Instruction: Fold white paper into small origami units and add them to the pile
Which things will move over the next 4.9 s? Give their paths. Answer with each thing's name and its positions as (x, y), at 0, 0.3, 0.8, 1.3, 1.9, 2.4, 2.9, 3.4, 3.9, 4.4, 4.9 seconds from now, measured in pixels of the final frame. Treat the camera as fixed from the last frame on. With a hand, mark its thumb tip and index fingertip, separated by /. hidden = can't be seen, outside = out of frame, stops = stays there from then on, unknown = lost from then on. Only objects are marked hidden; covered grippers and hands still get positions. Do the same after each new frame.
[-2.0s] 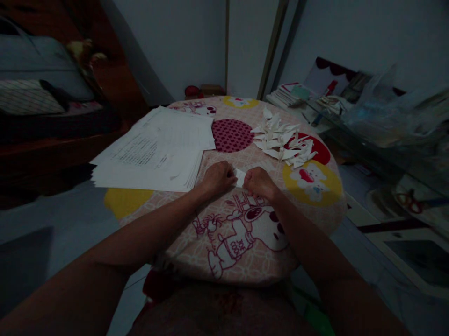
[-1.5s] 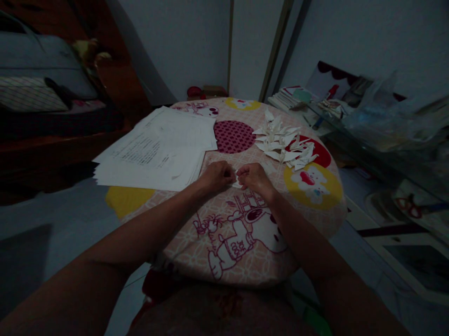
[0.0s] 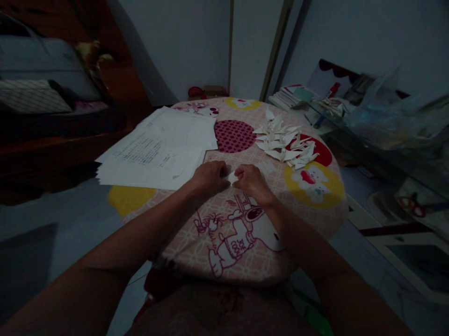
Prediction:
folded white origami paper: (233, 177) (232, 179) (234, 179) (237, 178) (250, 162) (245, 167) (253, 162) stops
left hand: (227, 183)/(225, 176) (221, 183)/(222, 177) (212, 182)/(221, 178) (230, 182)/(224, 180) (248, 170)/(239, 172) (246, 169)/(242, 177) (244, 174)/(238, 177) (240, 179)/(242, 175) (238, 184)/(243, 177) (243, 177)/(241, 179) (241, 180)/(241, 178)
right hand: (236, 184)/(234, 178) (241, 184)/(235, 178) (249, 184)/(241, 181) (249, 184)/(243, 179) (251, 163)/(251, 166) (247, 167)/(248, 173) (251, 168)/(252, 170) (249, 167)/(250, 172) (249, 167)/(250, 172) (250, 165)/(251, 170) (247, 168)/(249, 173)

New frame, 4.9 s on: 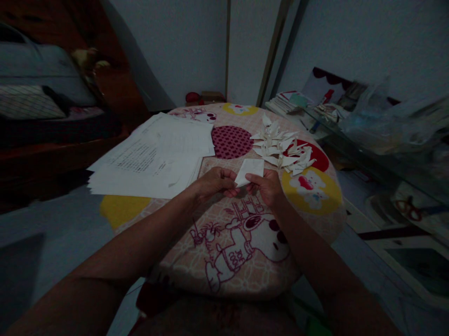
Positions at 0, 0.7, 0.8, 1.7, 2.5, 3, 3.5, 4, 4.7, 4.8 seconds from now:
folded white origami paper: (249, 171) (250, 171) (250, 170) (259, 166) (239, 177) (240, 179) stops
left hand: (238, 187)/(239, 185) (243, 185)/(241, 188) (244, 184)/(242, 188) (243, 178)/(245, 180) (237, 180)/(232, 169) (232, 182)/(234, 180) (235, 185)/(234, 182) (236, 184)/(234, 184) (236, 186)/(238, 184) (236, 184)/(238, 180)
right hand: (245, 175)/(247, 179) (245, 174)/(248, 180) (245, 174)/(247, 180) (255, 169)/(258, 172) (243, 186)/(240, 174) (249, 181)/(247, 177) (248, 182)/(241, 180) (248, 181)/(241, 183) (248, 184)/(244, 187) (247, 183)/(244, 187)

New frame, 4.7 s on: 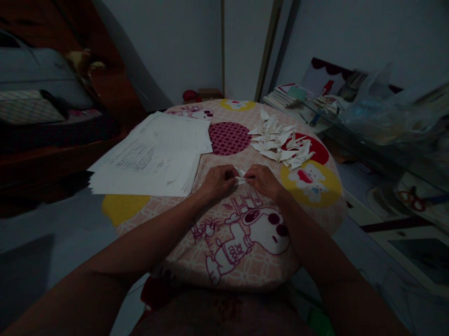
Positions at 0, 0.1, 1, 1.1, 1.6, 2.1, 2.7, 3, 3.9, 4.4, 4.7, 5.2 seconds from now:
left hand: (235, 182)/(237, 180) (235, 180)/(236, 176) (233, 181)/(234, 172) (233, 181)/(234, 171) (232, 181)/(235, 168) (230, 177)/(237, 172) (236, 178)/(236, 179) stops
right hand: (247, 180)/(244, 183) (246, 179)/(244, 182) (245, 178)/(248, 183) (245, 179)/(247, 183) (243, 176)/(246, 181) (242, 177)/(245, 181) (242, 177)/(245, 181) (252, 178)/(250, 180) (254, 178)/(253, 181) (247, 180)/(250, 179) (250, 179)/(250, 179) (262, 177)/(259, 178)

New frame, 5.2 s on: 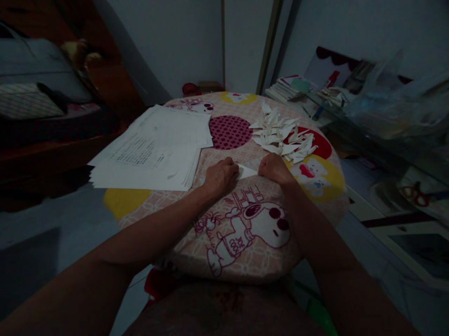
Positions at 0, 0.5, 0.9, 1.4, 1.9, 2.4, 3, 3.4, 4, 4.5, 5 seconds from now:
folded white origami paper: (245, 172) (244, 172) (242, 170) (236, 160) (235, 163) (238, 172) (237, 172) (239, 171) (241, 174) (240, 178) (241, 178)
left hand: (236, 172)/(235, 176) (236, 172)/(236, 174) (235, 171)/(236, 164) (240, 161)/(235, 166) (235, 158)/(234, 164) (242, 167)/(237, 172) (242, 165)/(237, 170) (238, 163)/(233, 165) (234, 164)/(235, 163) (239, 163)/(237, 169) (240, 165)/(235, 171)
right hand: (263, 171)/(260, 172) (254, 172)/(257, 172) (250, 171)/(253, 172) (247, 165)/(251, 168) (238, 172)/(246, 178) (239, 167)/(243, 177) (241, 164)/(243, 173) (244, 164)/(243, 165) (248, 164)/(246, 162) (247, 167)/(242, 168) (246, 165)/(241, 165)

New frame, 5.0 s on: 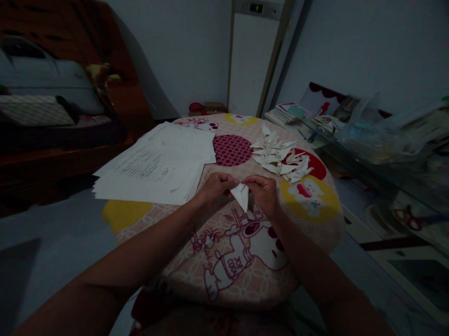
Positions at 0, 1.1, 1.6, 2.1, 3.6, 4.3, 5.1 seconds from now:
folded white origami paper: (241, 195) (240, 201) (239, 198) (241, 195) (242, 201) (244, 198) (236, 182)
left hand: (242, 182)/(237, 188) (242, 189)/(236, 192) (241, 185)/(235, 189) (236, 184)/(233, 188) (247, 192)/(235, 195) (246, 194)/(236, 196) (236, 175)/(237, 182)
right hand: (247, 183)/(242, 182) (242, 186)/(244, 193) (246, 182)/(247, 186) (245, 184)/(246, 188) (242, 185)/(246, 191) (240, 183)/(243, 191) (242, 185)/(241, 171)

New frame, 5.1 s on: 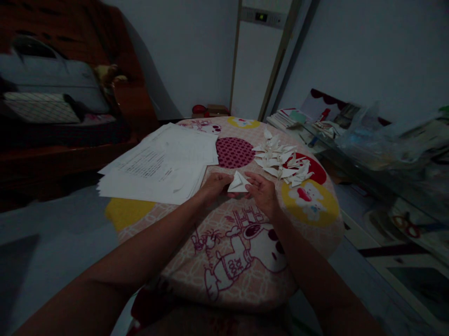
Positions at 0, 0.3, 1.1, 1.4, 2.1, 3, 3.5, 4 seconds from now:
folded white origami paper: (238, 184) (236, 186) (238, 188) (240, 192) (244, 192) (243, 188) (243, 186) (242, 182)
left hand: (238, 177)/(239, 184) (240, 178)/(239, 185) (240, 182)/(237, 184) (240, 186)/(239, 181) (228, 194)/(238, 186) (238, 194)/(242, 187) (240, 196)/(241, 182) (237, 191)/(239, 176)
right hand: (244, 187)/(243, 174) (243, 190)/(238, 177) (247, 188)/(237, 180) (248, 190)/(238, 182) (249, 189)/(246, 188) (249, 187)/(248, 183) (249, 189)/(245, 182) (253, 190)/(247, 177)

